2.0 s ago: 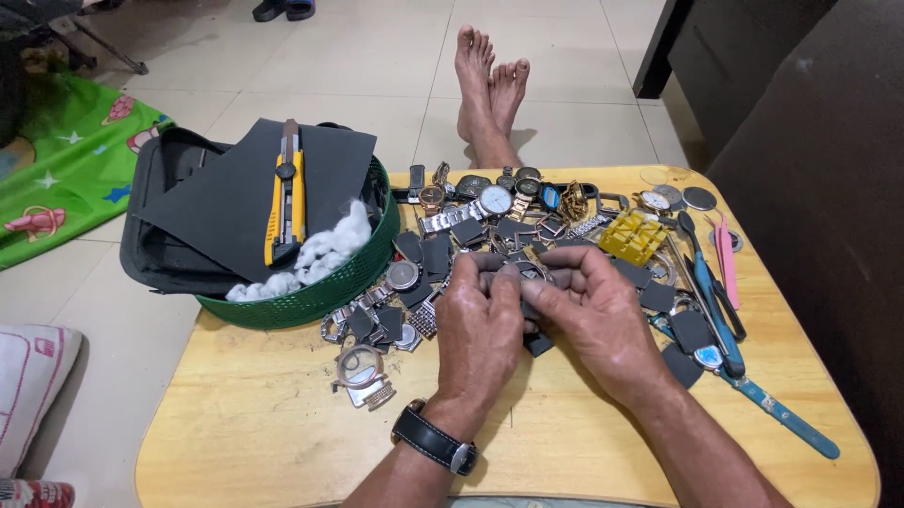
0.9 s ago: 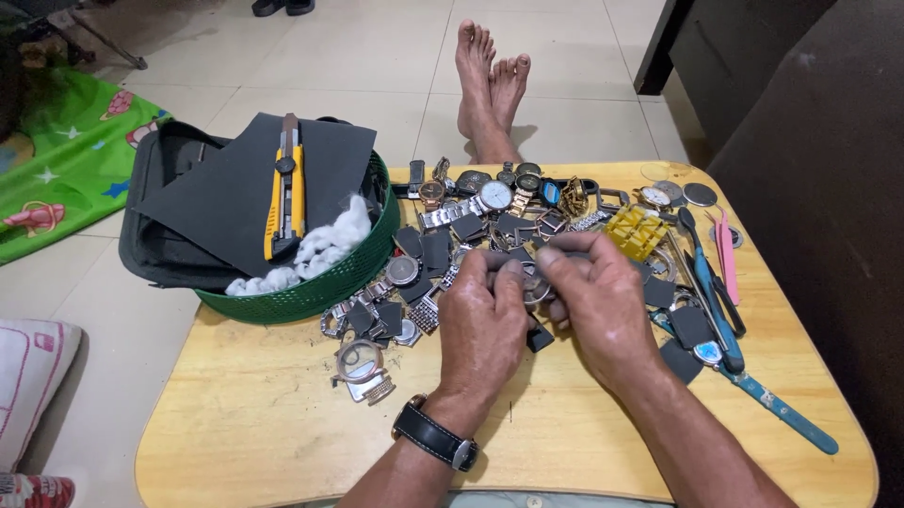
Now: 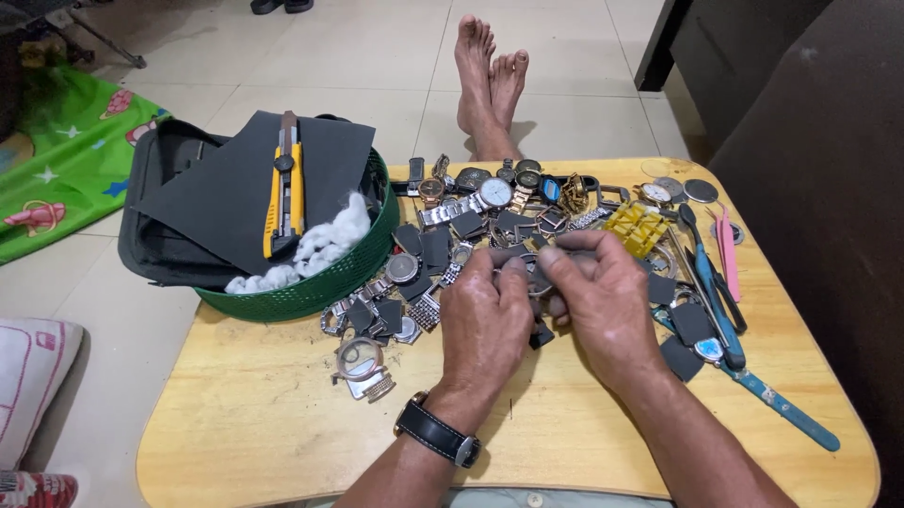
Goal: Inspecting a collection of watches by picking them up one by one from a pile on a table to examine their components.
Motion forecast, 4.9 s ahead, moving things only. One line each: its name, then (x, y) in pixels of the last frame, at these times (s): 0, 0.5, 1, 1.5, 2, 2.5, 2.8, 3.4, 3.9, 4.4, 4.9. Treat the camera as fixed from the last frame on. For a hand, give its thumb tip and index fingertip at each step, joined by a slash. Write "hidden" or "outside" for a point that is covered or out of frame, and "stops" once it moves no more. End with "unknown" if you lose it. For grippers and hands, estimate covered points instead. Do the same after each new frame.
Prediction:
right hand: (549, 253)/(563, 243) (539, 265)/(554, 246) (542, 261)/(555, 243) (542, 259)/(553, 244) (543, 261)/(555, 245) (552, 250)/(558, 243) (561, 239)/(564, 237) (547, 251)/(553, 246) (546, 255)/(554, 243) (547, 249)/(549, 240) (552, 255)/(557, 244)

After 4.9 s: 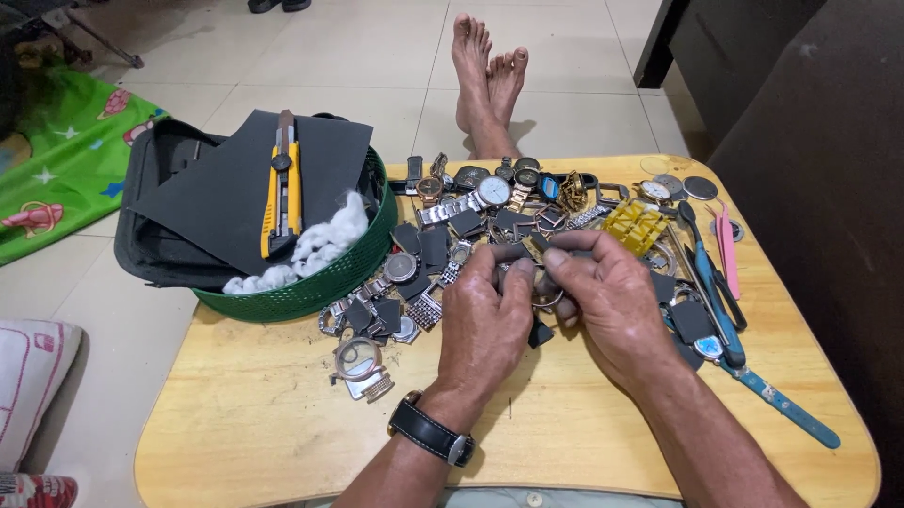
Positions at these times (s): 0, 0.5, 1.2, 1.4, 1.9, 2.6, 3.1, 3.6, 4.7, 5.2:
round metal watch case: (542, 286) (540, 287) (533, 275) (544, 278) (531, 270) (555, 289) (543, 286) (548, 291) (526, 279) (536, 278)
left hand: (517, 265)/(527, 264) (512, 265)/(525, 263) (511, 262)/(511, 259) (523, 263)/(529, 260) (510, 259)/(520, 254) (527, 268)/(544, 272) (514, 267)/(528, 272) (525, 267)/(534, 274) (506, 266)/(514, 263) (513, 272)/(522, 252)

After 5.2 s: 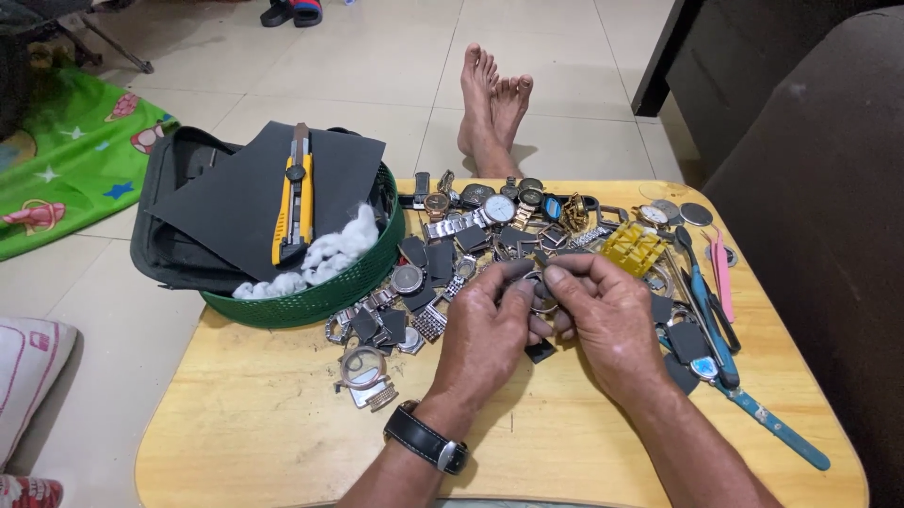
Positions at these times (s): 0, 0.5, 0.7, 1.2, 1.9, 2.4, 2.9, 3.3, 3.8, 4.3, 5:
round metal watch case: (541, 294) (543, 293) (551, 297) (531, 277) (541, 286) (539, 289) (554, 298) (542, 293) (542, 290) (533, 278) (531, 278)
small dark sandpaper pad: (542, 264) (544, 262) (547, 262) (550, 267) (544, 267) (549, 265) (546, 262) (543, 263) (544, 264) (541, 291) (541, 287)
left hand: (518, 287)/(527, 268) (521, 286)/(533, 269) (530, 290)/(537, 276) (517, 282)/(513, 268) (522, 283)/(524, 269) (519, 282)/(527, 268) (534, 288)/(545, 275) (523, 285)/(534, 268) (520, 284)/(523, 264) stops

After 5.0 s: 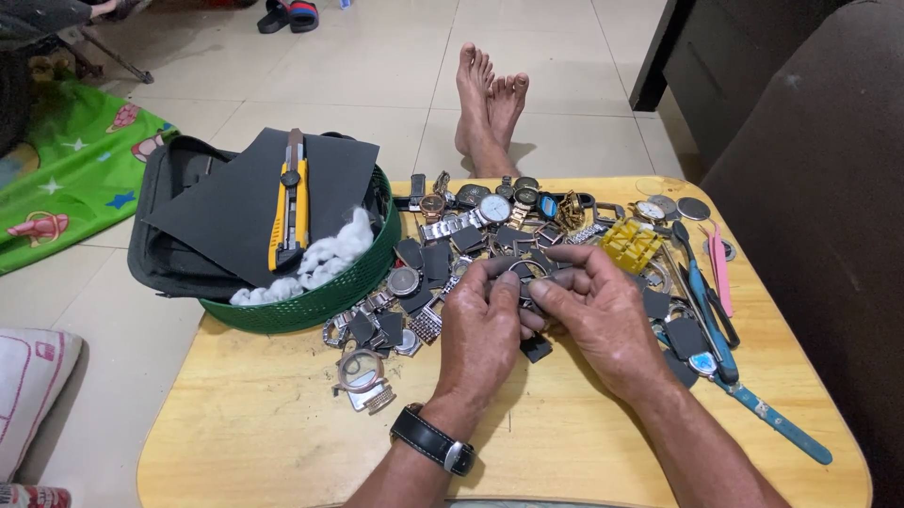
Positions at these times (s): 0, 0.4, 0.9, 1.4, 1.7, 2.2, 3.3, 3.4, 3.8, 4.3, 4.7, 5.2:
round metal watch case: (525, 278) (548, 301) (537, 287) (556, 309) (530, 293) (533, 293) (542, 300) (532, 294) (530, 291) (536, 292) (540, 290) (528, 289)
small dark sandpaper pad: (535, 286) (541, 260) stops
left hand: (502, 280)/(512, 267) (523, 289)/(539, 281) (513, 284)/(522, 268) (543, 305)/(552, 296) (521, 288)/(525, 274) (514, 285)/(527, 272) (515, 288)/(525, 286) (511, 282)/(517, 273) (511, 281)/(512, 264) (520, 282)/(518, 269) (541, 287)/(525, 267) (519, 278)/(521, 265)
right hand: (534, 281)/(548, 252) (554, 266)/(561, 255) (554, 268)/(563, 254) (559, 272)/(557, 258) (551, 285)/(554, 253) (536, 280)/(546, 256) (549, 272)/(554, 258) (536, 279)/(543, 260) (539, 281)/(550, 256) (548, 272)/(556, 256) (550, 270)/(555, 254) (543, 284)/(546, 257)

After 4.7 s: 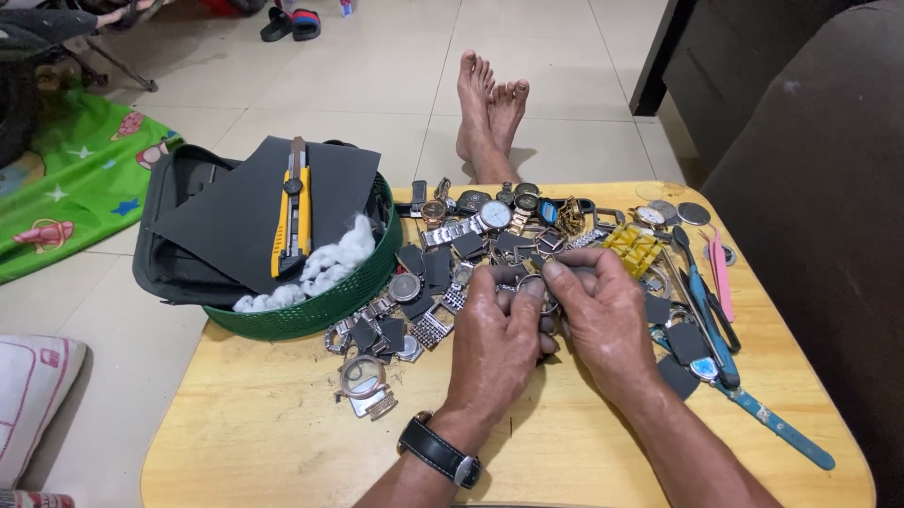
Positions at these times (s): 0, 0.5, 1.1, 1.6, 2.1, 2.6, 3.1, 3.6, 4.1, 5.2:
left hand: (542, 292)/(526, 272) (520, 283)/(522, 270) (520, 281)/(531, 268) (549, 305)/(545, 282) (514, 282)/(512, 261) (533, 287)/(544, 277) (512, 285)/(522, 272) (525, 288)/(539, 279) (548, 305)/(553, 308) (544, 305)/(558, 293)
right hand: (551, 275)/(556, 259) (544, 289)/(547, 262) (554, 266)/(555, 256) (556, 278)/(550, 267) (553, 278)/(555, 262) (567, 261)/(565, 253) (552, 276)/(556, 261) (559, 262)/(562, 261) (563, 274)/(561, 261) (568, 267)/(554, 257)

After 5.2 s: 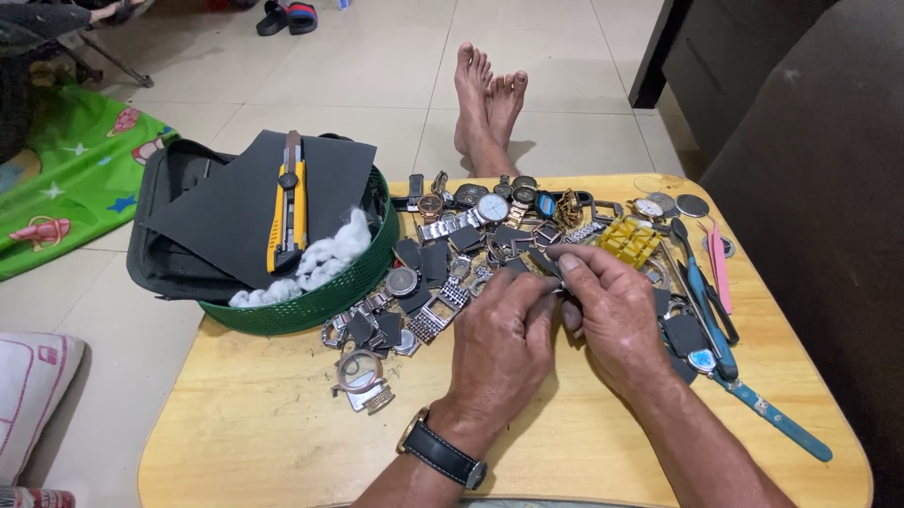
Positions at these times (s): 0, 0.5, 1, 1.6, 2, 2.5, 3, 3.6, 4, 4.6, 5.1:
round metal watch case: (554, 286) (555, 289) (535, 285) (536, 291) (547, 300) (536, 296) (550, 293) (545, 287) (538, 290) (545, 296) (531, 288)
small dark sandpaper pad: (544, 264) (542, 265) (543, 263) (542, 265) (543, 267) (541, 266) (543, 265) (569, 265) (542, 266) stops
left hand: (542, 300)/(556, 288) (540, 299)/(556, 289) (517, 282)/(525, 268) (519, 285)/(520, 271) (522, 293)/(528, 276) (510, 284)/(518, 281) (533, 285)/(535, 275) (529, 277)/(529, 269) (520, 282)/(518, 265) (518, 282)/(519, 284) (507, 276)/(516, 270)
right hand: (567, 261)/(553, 251) (566, 262)/(557, 253) (559, 266)/(553, 254) (561, 266)/(558, 257) (563, 265)/(563, 255) (557, 274)/(560, 253) (570, 260)/(571, 251) (584, 253)/(580, 243) (559, 269)/(559, 249) (563, 265)/(564, 255) (551, 274)/(554, 255)

